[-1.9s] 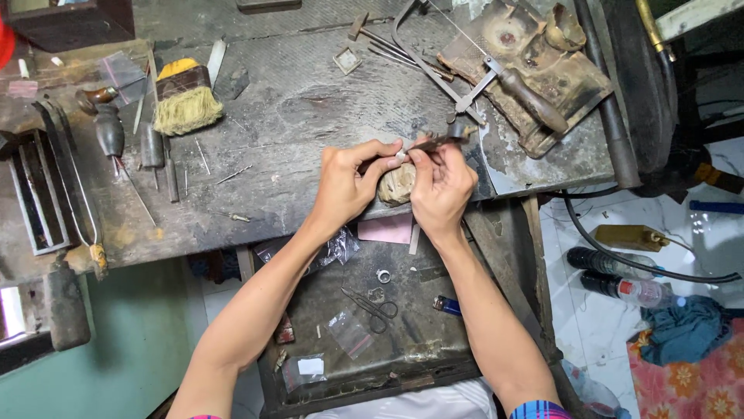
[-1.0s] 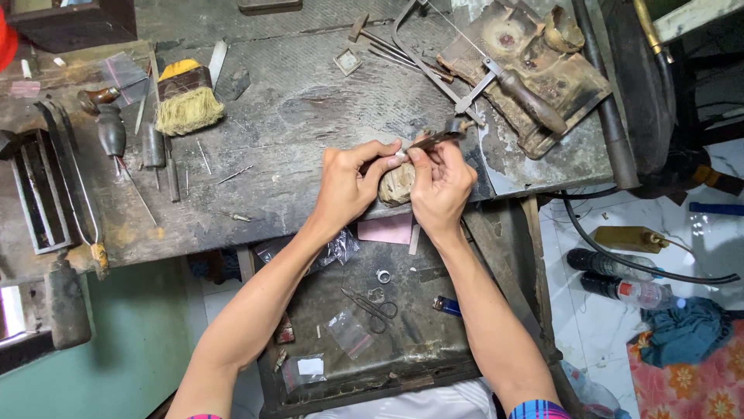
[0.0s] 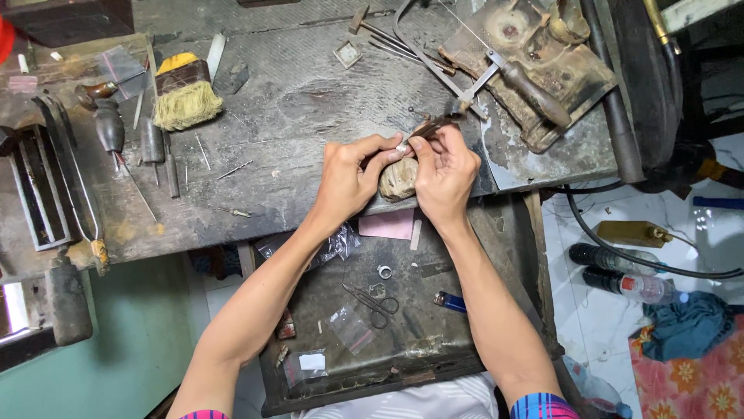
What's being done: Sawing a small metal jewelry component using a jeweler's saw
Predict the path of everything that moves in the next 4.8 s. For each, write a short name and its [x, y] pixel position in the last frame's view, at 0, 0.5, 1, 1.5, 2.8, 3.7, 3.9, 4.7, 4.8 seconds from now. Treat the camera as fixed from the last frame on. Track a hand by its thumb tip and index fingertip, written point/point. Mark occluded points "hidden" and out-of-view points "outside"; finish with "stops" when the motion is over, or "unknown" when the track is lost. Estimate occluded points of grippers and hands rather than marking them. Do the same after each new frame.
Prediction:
left hand: [399, 153]/[402, 148] [399, 151]/[403, 147] [399, 150]/[403, 147] [398, 153]/[404, 142] [399, 152]/[400, 148] [399, 153]/[400, 150] [400, 154]/[401, 151] [403, 150]/[409, 134] [400, 153]/[405, 142]

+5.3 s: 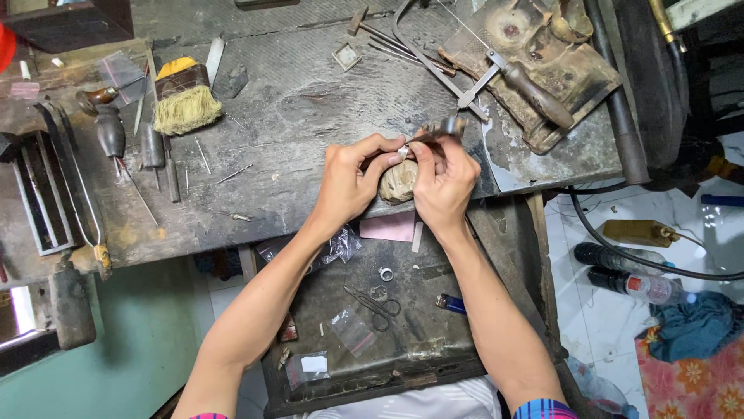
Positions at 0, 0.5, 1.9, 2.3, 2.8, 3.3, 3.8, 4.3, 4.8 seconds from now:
metal spring dividers: [436, 134] [436, 138] [435, 136] [436, 133] [435, 133] [435, 133] [451, 133] [445, 139] [443, 142]
left hand: [401, 154]/[404, 151] [400, 154]/[405, 148] [397, 156]/[403, 146] [399, 156]/[402, 151] [399, 154]/[401, 150] [399, 154]/[401, 149] [402, 157]/[405, 142] [402, 161]/[399, 156] [404, 163]/[401, 134]
right hand: [422, 142]/[418, 136] [418, 145]/[416, 141] [419, 145]/[420, 140] [422, 144]/[421, 140] [422, 145]/[421, 142] [419, 144]/[419, 144] [430, 141]/[434, 135] [422, 144]/[425, 137] [425, 149]/[424, 142]

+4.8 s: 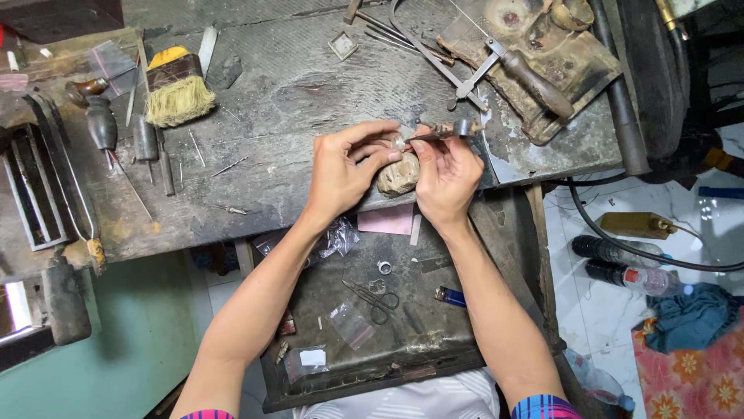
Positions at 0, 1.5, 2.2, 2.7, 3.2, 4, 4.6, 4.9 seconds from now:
left hand: [401, 154]/[398, 124] [397, 149]/[397, 142] stops

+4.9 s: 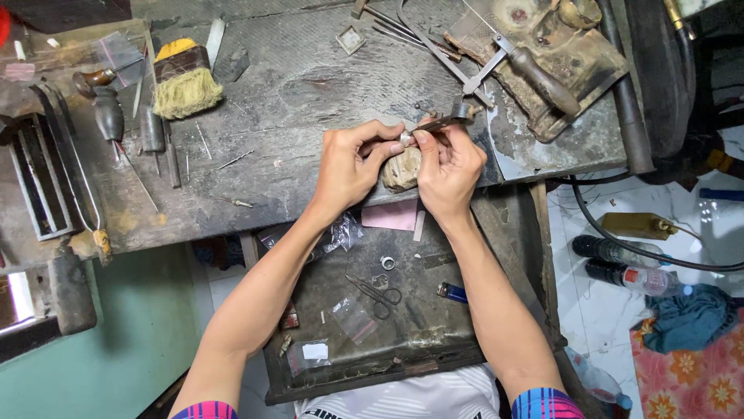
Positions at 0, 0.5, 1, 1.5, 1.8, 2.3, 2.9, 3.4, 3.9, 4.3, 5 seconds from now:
left hand: [402, 144]/[402, 134] [403, 143]/[402, 140] [403, 142]/[401, 139] [401, 145]/[400, 141] [403, 143]/[406, 128] [401, 142]/[403, 137] [402, 144]/[403, 139] [402, 143]/[403, 139] [400, 144]/[401, 113] [400, 145]/[394, 123] [407, 147]/[406, 141]
right hand: [427, 129]/[424, 125] [425, 132]/[421, 126] [424, 132]/[423, 130] [423, 132]/[421, 132] [423, 130]/[422, 130] [426, 129]/[423, 129] [423, 128]/[422, 129] [421, 132]/[420, 134] [438, 127]/[440, 113] [430, 129]/[430, 115] [432, 129]/[425, 127]

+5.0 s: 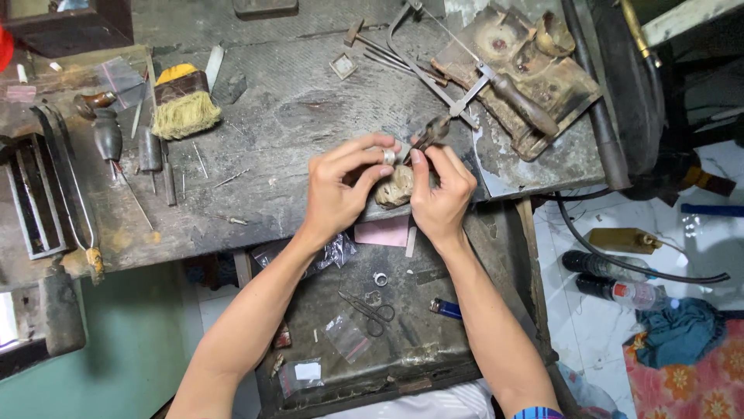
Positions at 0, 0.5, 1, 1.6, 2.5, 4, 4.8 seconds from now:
small silver ring: [389, 156] [387, 166] [414, 190] [420, 197] [419, 193] hidden [344, 166]
metal spring dividers: [427, 139] [417, 152] [432, 151] stops
jeweler's saw with wooden handle: [475, 86] [475, 86] [475, 86] [475, 86] [475, 86] [485, 239] [465, 243]
short dark wooden ring mandrel: [358, 173] [353, 178] [375, 200] [391, 197] [389, 195] hidden [218, 159]
left hand: [396, 166]/[395, 160] [390, 171]/[385, 167] [410, 189]/[418, 184] [417, 201]/[415, 180] [419, 197]/[417, 173] [386, 172]/[380, 170] [227, 148]/[219, 107]
right hand: [419, 149]/[412, 147] [425, 158]/[428, 163] [418, 192]/[422, 184] [420, 197]/[420, 200] [459, 182]/[458, 173] [469, 265]/[469, 230] [456, 290]/[452, 251]

